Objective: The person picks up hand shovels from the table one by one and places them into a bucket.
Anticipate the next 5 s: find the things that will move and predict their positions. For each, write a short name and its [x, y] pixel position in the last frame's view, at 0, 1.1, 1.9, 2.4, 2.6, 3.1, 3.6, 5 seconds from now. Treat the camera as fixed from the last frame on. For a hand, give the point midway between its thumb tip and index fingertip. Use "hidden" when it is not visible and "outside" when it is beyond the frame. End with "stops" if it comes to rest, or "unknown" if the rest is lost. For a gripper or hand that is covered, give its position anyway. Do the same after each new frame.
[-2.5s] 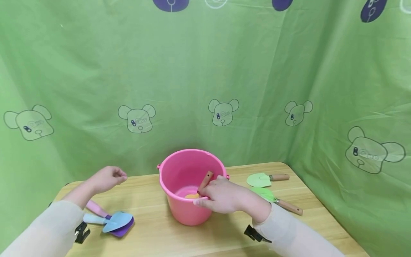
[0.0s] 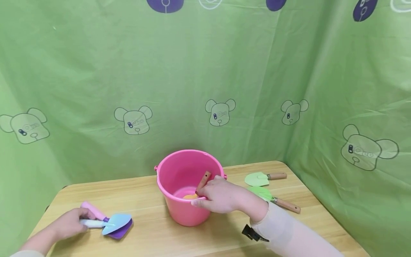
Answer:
light blue hand shovel: [108, 224] [109, 224] [105, 222] [108, 217] [110, 215] [119, 215] [128, 214] [139, 210]
left hand: [103, 223] [100, 224] [95, 217] [101, 204] [105, 202] [119, 198] [131, 197] [149, 196]

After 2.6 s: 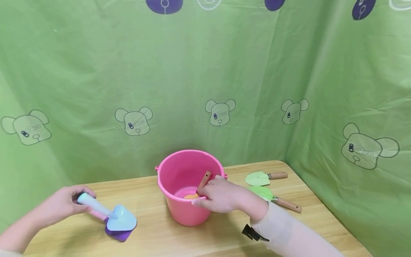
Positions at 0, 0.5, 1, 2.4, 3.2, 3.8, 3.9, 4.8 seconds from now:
light blue hand shovel: [111, 215] [120, 215] [129, 213] [139, 210] [140, 194] [143, 185] [143, 183] [141, 158]
left hand: [107, 202] [120, 198] [132, 197] [150, 196] [150, 178] [153, 168] [152, 165] [149, 138]

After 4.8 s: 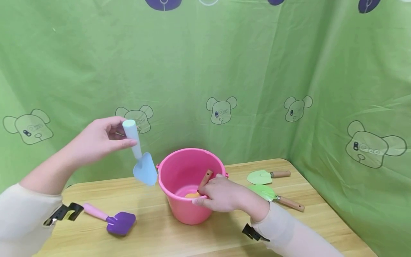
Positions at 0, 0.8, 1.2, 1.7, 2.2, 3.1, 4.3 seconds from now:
light blue hand shovel: [140, 157] [164, 162] [172, 167] [177, 177] [182, 183] [184, 191] [182, 190]
left hand: [148, 137] [171, 145] [180, 152] [186, 163] [192, 171] [195, 182] [189, 175]

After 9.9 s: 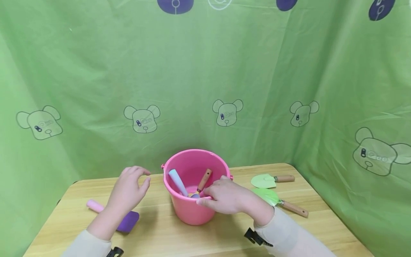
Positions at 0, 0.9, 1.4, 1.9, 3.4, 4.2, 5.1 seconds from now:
left hand: [161, 175] [131, 183] [121, 190] [108, 194] [116, 208] [115, 212] [111, 219]

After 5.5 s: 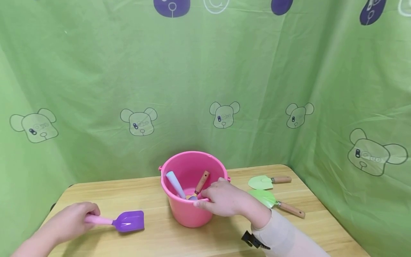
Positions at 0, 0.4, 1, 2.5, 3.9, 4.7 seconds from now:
purple shovel with pink handle: [116, 223] [118, 220] [123, 215] [142, 205] [143, 204] [138, 190]
left hand: [109, 221] [113, 215] [123, 207] [157, 188] [156, 185] [149, 168]

